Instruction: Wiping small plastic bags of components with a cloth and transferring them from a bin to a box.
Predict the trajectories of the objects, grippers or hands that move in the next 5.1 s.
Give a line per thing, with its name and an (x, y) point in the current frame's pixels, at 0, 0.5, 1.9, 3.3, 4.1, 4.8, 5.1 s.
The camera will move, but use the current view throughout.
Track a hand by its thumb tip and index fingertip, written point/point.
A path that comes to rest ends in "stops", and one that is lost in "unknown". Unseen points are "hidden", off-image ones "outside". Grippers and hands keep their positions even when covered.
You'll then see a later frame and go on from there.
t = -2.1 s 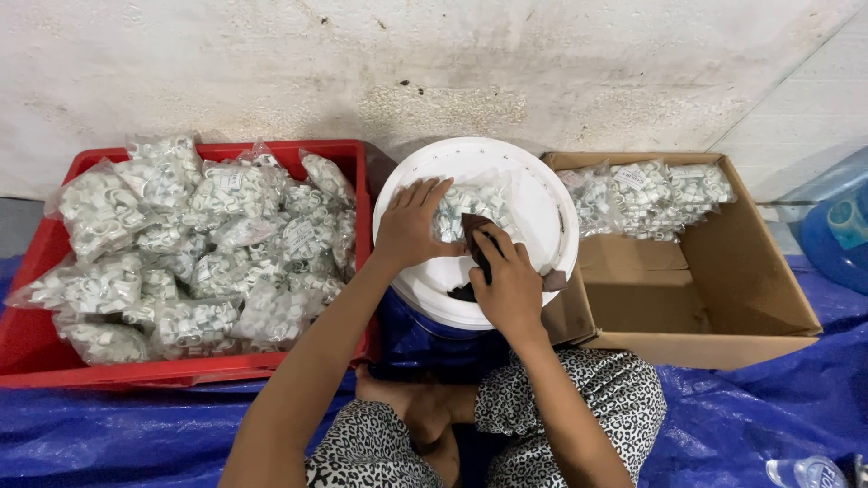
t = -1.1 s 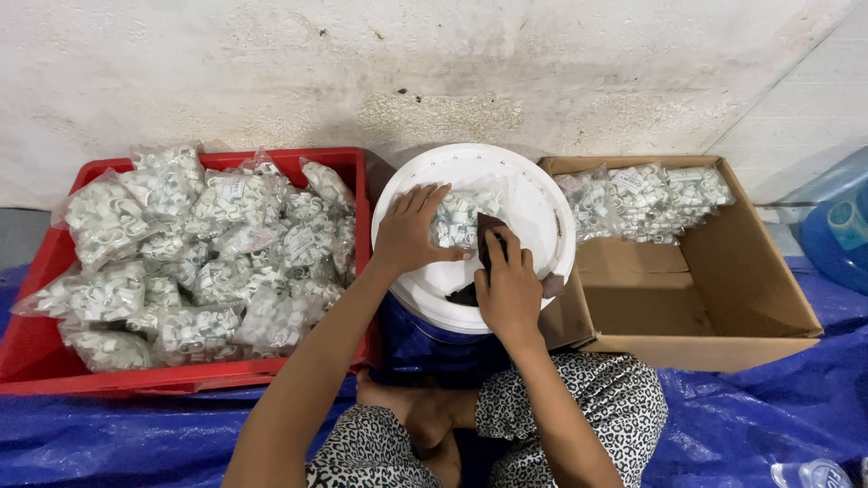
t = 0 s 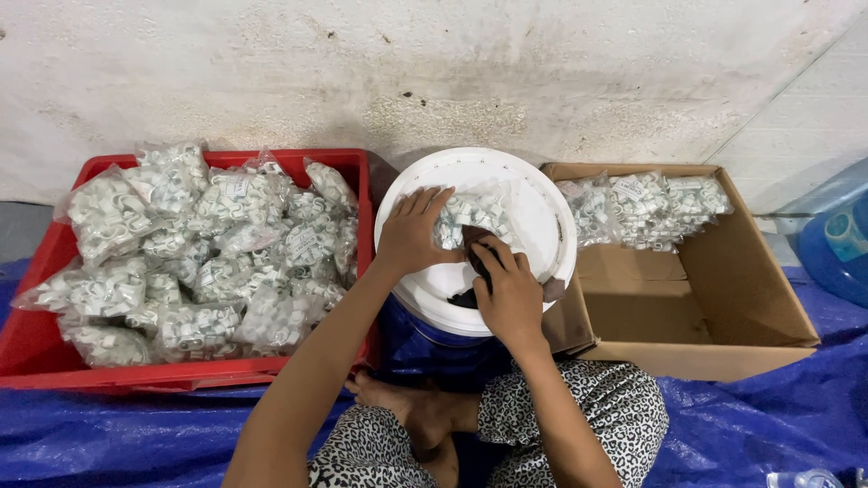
right hand: (480, 278)/(475, 247) (482, 277)/(481, 243) (488, 273)/(493, 238) (476, 268)/(465, 238) (480, 268)/(472, 238) (483, 267)/(478, 234) (492, 262)/(500, 228)

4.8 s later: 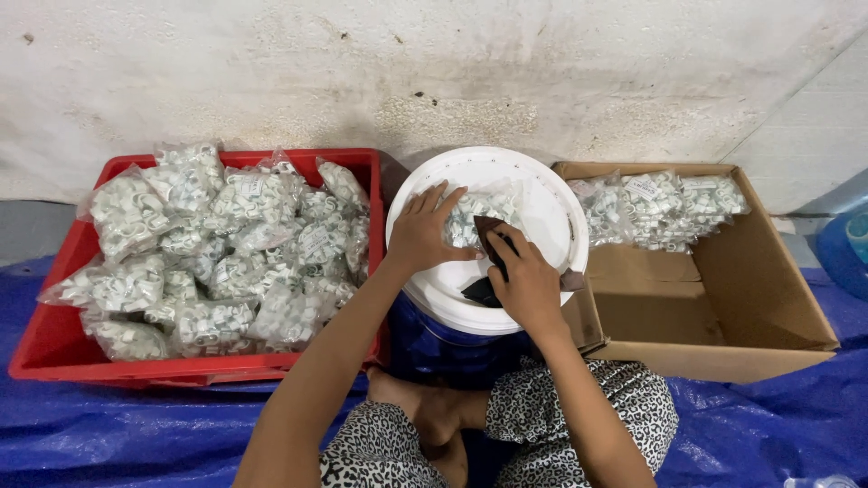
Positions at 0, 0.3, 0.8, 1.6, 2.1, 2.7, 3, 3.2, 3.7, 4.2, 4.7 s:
right hand: (495, 266)/(490, 233) (504, 261)/(512, 227) (492, 268)/(490, 236) (499, 264)/(500, 234) (495, 271)/(490, 238) (497, 268)/(494, 235) (505, 263)/(510, 230) (498, 268)/(494, 236) (503, 263)/(507, 230) (500, 265)/(498, 233) (498, 270)/(485, 237)

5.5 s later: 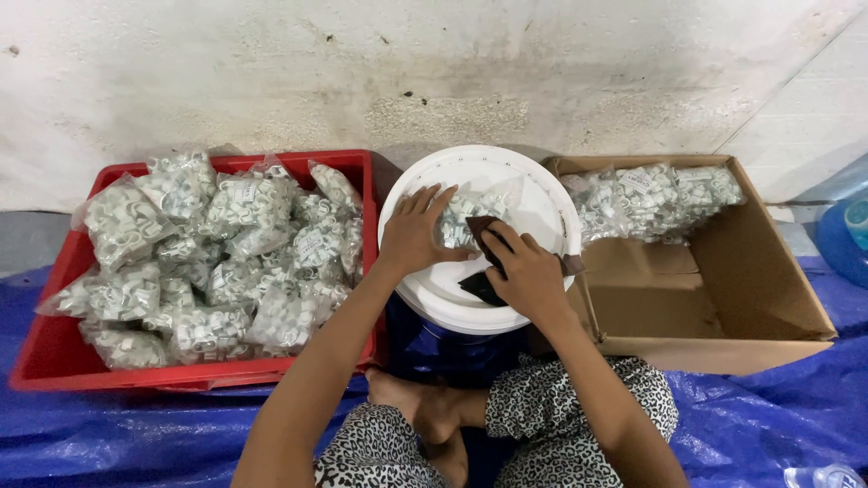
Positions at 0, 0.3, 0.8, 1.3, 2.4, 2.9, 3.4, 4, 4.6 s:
dark brown cloth: (490, 255) (509, 246) (504, 249) (485, 257) (494, 251) (499, 250) (493, 255) (496, 253) (486, 257)
right hand: (497, 264)/(484, 234) (509, 249)/(508, 217) (505, 254)/(502, 223) (490, 266)/(477, 237) (495, 260)/(491, 228) (500, 258)/(499, 225) (497, 262)/(491, 231) (500, 260)/(497, 228) (489, 267)/(478, 235)

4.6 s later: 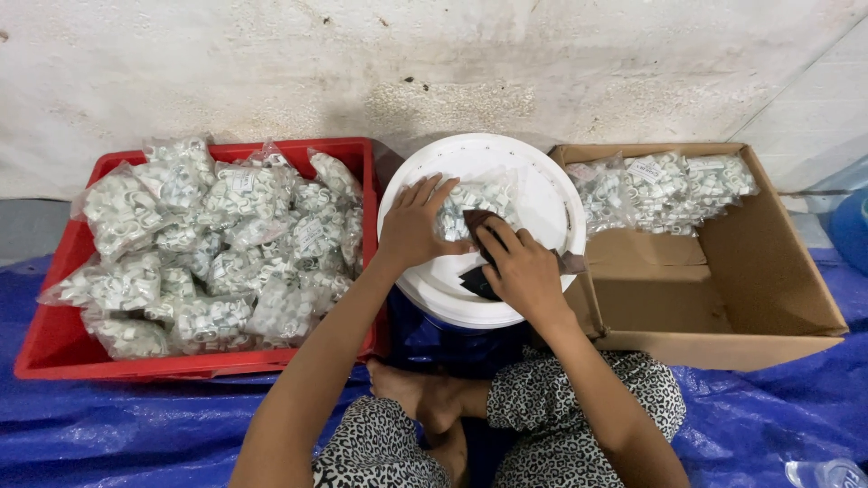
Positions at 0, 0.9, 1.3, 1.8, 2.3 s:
right hand: (491, 261)/(480, 228) (504, 254)/(507, 218) (491, 258)/(483, 224) stops

